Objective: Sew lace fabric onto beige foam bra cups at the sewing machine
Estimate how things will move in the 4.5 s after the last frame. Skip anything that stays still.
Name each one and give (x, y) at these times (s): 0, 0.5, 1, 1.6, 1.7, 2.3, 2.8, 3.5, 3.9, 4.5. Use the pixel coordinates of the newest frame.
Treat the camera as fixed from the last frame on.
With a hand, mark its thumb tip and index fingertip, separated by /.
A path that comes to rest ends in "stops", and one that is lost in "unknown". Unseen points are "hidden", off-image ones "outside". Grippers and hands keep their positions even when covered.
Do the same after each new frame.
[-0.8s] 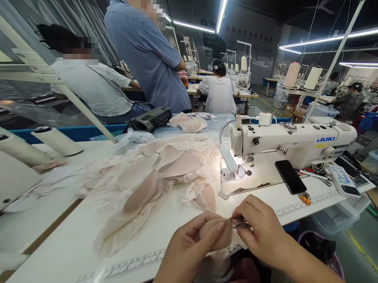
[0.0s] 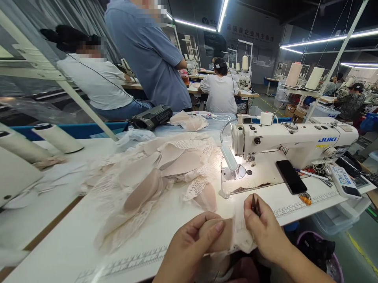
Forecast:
beige foam bra cup with lace: (221, 237) (222, 237) (229, 245) (222, 247) (230, 249) (234, 252) (234, 257) (228, 234) (241, 226) (240, 230)
small dark thread snips: (256, 208) (252, 222) (253, 212) (268, 209) (260, 220) (257, 217) (262, 206) (252, 258) (262, 208) (258, 206)
left hand: (226, 220)/(223, 228) (229, 220)/(228, 225) (237, 228)/(229, 212) (224, 215)/(221, 218) (230, 218)/(226, 223) (238, 224)/(234, 229) (240, 227)/(232, 241) (227, 212)/(231, 211) (223, 219)/(224, 212) unknown
right hand: (243, 212)/(246, 218) (239, 221)/(242, 224) (243, 214)/(244, 222) (253, 211)/(256, 217) (244, 221)/(247, 221) (242, 221)/(244, 223) (255, 203)/(252, 210) (241, 251)/(231, 257) (248, 209)/(250, 214) (243, 206)/(243, 205)

